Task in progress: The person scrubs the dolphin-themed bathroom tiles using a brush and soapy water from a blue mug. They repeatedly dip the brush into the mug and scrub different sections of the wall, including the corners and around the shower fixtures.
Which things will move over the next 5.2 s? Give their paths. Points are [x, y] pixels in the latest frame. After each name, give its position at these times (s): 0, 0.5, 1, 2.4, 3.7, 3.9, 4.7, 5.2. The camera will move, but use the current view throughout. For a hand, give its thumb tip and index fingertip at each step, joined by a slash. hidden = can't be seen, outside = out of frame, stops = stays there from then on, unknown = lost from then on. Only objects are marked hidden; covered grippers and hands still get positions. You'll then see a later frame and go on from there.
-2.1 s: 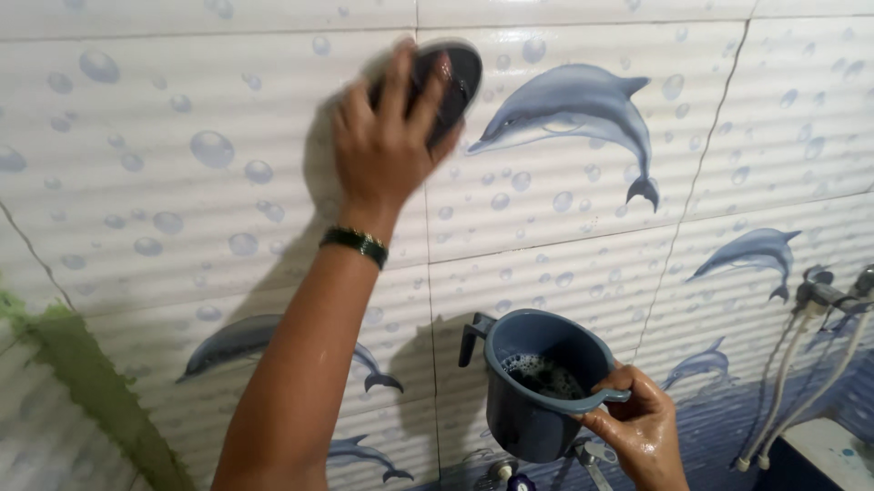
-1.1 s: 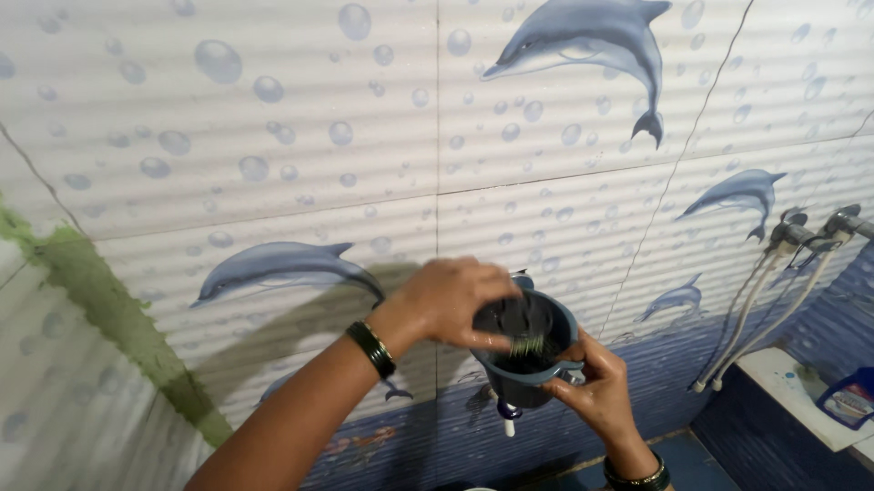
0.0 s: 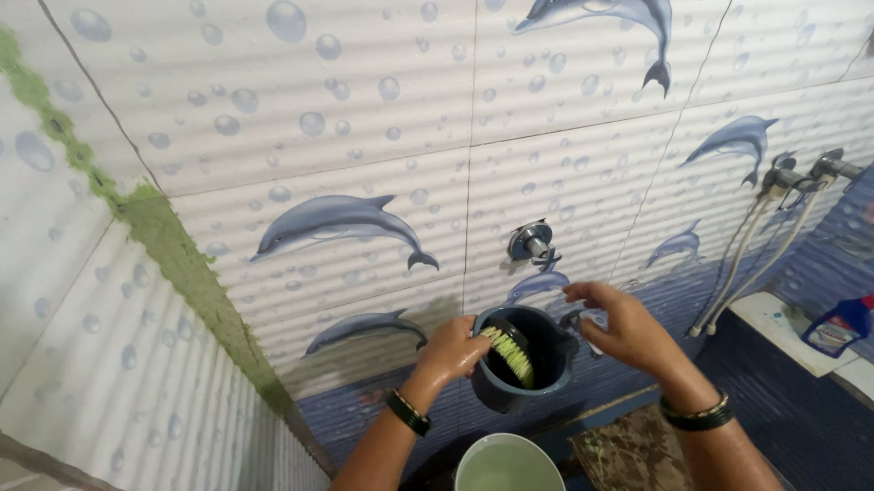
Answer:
black scrub brush with green bristles: [508, 351] [557, 313] outside outside [615, 117] [651, 118] [623, 105] [705, 74]
blue plastic mug: [520, 359] [551, 337] [605, 235] [648, 218] [628, 242] [627, 243] [622, 259] [624, 258]
left hand: [482, 342]/[488, 338] [528, 312]/[513, 295] [576, 215]/[562, 208] [623, 209]/[604, 201] [611, 238]/[583, 228] [608, 239]/[580, 230] [602, 256]/[578, 244] [603, 254]/[580, 241]
right hand: [573, 328]/[562, 302] [554, 315]/[552, 284] [681, 65]/[728, 16] outside [600, 140]/[619, 105] [629, 137]/[655, 101] [603, 127]/[627, 84] [679, 81]/[716, 52]

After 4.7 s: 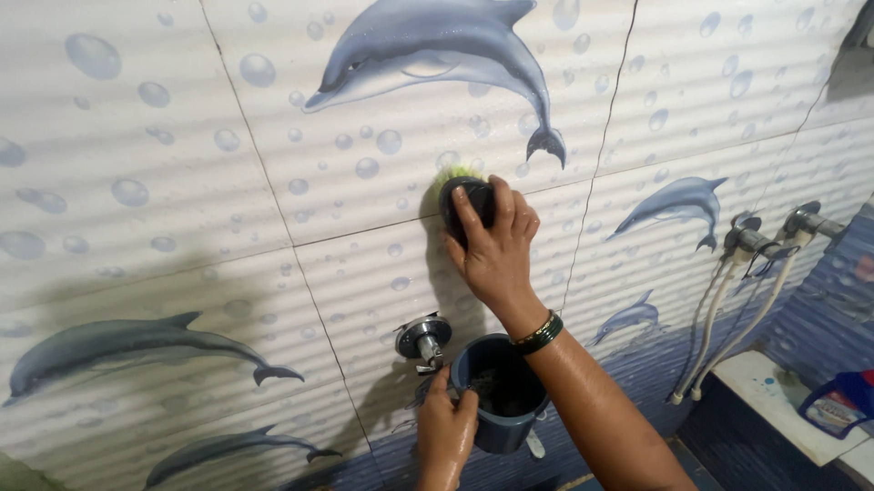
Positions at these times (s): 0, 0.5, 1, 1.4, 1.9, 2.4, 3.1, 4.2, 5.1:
black scrub brush with green bristles: [468, 210] [574, 168] [461, 243] [633, 171] [651, 155] [663, 160] outside [592, 271] outside
blue plastic mug: [500, 391] [500, 393] [523, 381] [555, 356] [571, 347] [585, 338] [617, 291] [629, 303] [574, 99]
left hand: [471, 391]/[452, 365] [469, 391]/[452, 363] [502, 362]/[478, 341] [532, 356]/[504, 341] [548, 347]/[521, 329] [561, 337]/[532, 320] [576, 281]/[556, 264] [609, 285]/[583, 268] outside
right hand: [451, 234]/[464, 187] [543, 176]/[585, 141] [456, 277]/[456, 241] [597, 185]/[649, 153] [617, 169]/[665, 130] [630, 175]/[667, 144] outside [651, 321]/[609, 319] outside

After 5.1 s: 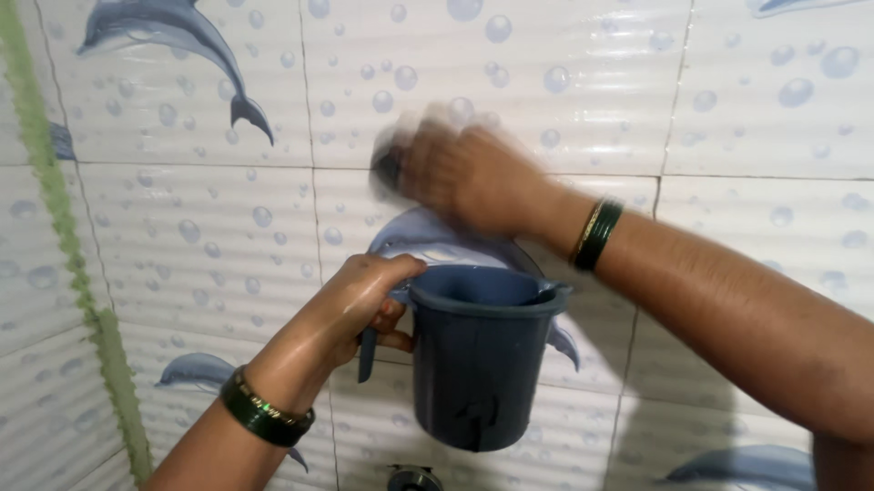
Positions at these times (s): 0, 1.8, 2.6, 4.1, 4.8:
black scrub brush with green bristles: [417, 164] hidden [519, 136] [365, 196] [612, 180]
blue plastic mug: [478, 355] [496, 367] [475, 386] [362, 402] [379, 397]
left hand: [419, 257]/[417, 287] [451, 292]/[436, 316] [426, 331]/[436, 342] [321, 354]/[339, 354] [333, 350]/[349, 348]

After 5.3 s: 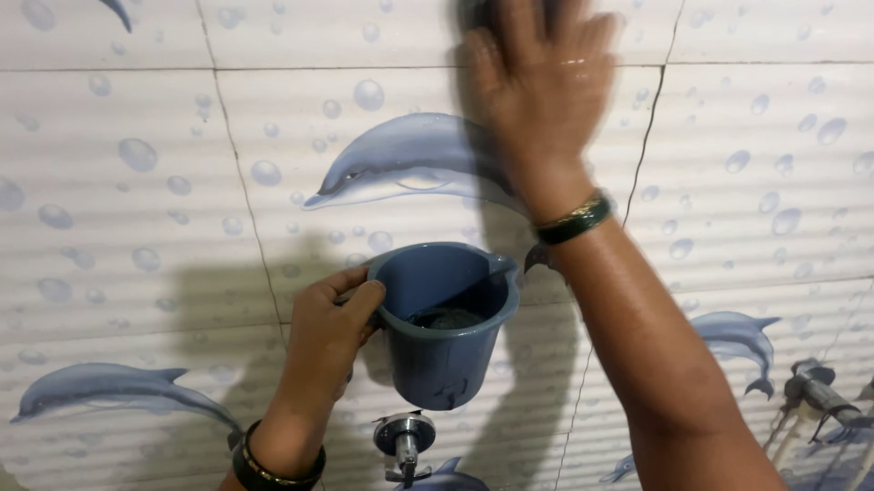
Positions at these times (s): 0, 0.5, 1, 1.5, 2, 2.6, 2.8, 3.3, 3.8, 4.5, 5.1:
black scrub brush with green bristles: [508, 20] [463, 61] [460, 114] [611, 102] [786, 108] outside [701, 198] [672, 419] [631, 420] [847, 161] [738, 214]
blue plastic mug: [441, 325] [472, 328] [513, 354] [530, 345] [593, 348] [635, 366] [644, 372] [659, 404] [654, 426] [683, 408] [663, 409]
left hand: [379, 282]/[387, 271] [411, 289]/[419, 288] [471, 333]/[466, 335] [483, 342]/[484, 339] [549, 350]/[546, 347] [593, 368]/[586, 369] [606, 372]/[595, 373] [629, 399]/[622, 401] [623, 421]/[614, 423] [632, 376]/[626, 380] [613, 386]/[612, 393]
right hand: [489, 50]/outside [456, 91]/[504, 26] [467, 130]/[518, 62] [598, 105]/[665, 65] [731, 109]/[821, 74] [830, 136]/outside [679, 226]/[728, 187] [712, 456]/[655, 410] [640, 464]/[634, 452] [793, 178]/outside [725, 231]/[780, 199]

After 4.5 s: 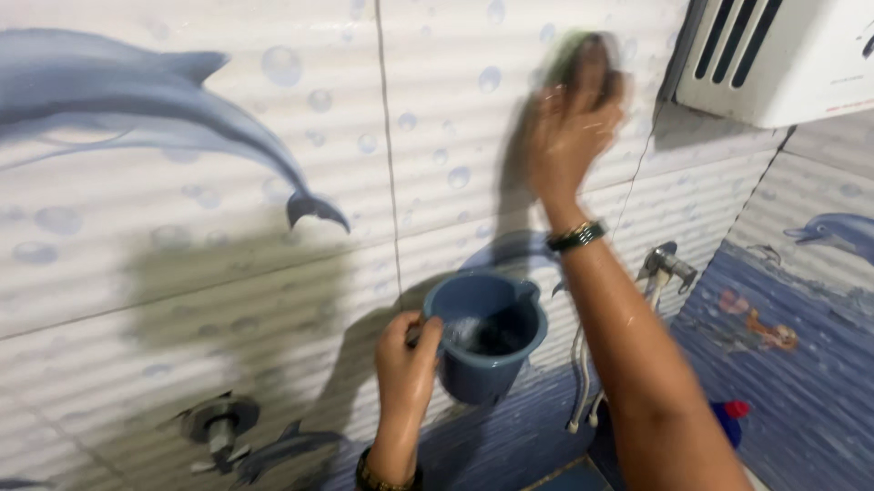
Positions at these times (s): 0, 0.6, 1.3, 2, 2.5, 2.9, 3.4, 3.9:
black scrub brush with green bristles: [584, 75] [512, 137] [544, 115] [603, 163] [594, 190] [416, 259] [317, 314] [297, 280]
blue plastic mug: [482, 336] [472, 338] [468, 345] [427, 370] [452, 378] [421, 393] [366, 429] [330, 461]
left hand: [435, 318]/[433, 321] [425, 329]/[428, 334] [412, 337]/[418, 346] [380, 359]/[385, 367] [416, 390]/[410, 387] [385, 402]/[372, 390] [331, 442]/[315, 428] [292, 471]/[281, 451]
right hand: [547, 96]/[608, 59] [505, 156]/[541, 118] [505, 135]/[536, 96] [572, 161]/[616, 147] [558, 188]/[597, 169] [411, 270]/[418, 247] [320, 332]/[310, 318] [294, 301]/[292, 271]

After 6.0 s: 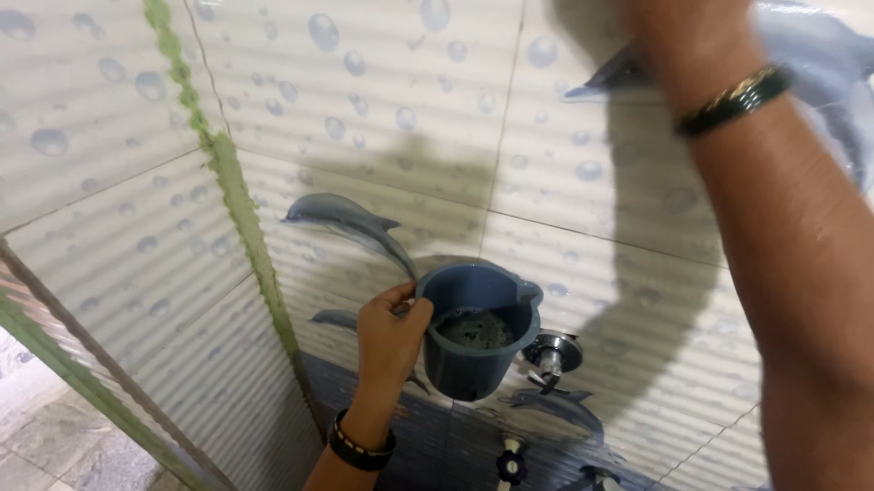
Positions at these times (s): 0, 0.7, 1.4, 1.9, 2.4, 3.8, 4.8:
black scrub brush with green bristles: hidden [414, 153] [315, 181] [214, 177] [248, 235] [306, 347] [361, 283]
blue plastic mug: [474, 330] [378, 324] [316, 314] [263, 300] [261, 317] [292, 359] [267, 370]
left hand: [425, 301]/[421, 284] [339, 288]/[350, 280] [282, 274]/[297, 271] [224, 271]/[234, 264] [222, 296]/[232, 289] [269, 351]/[270, 336] [244, 355]/[248, 345]

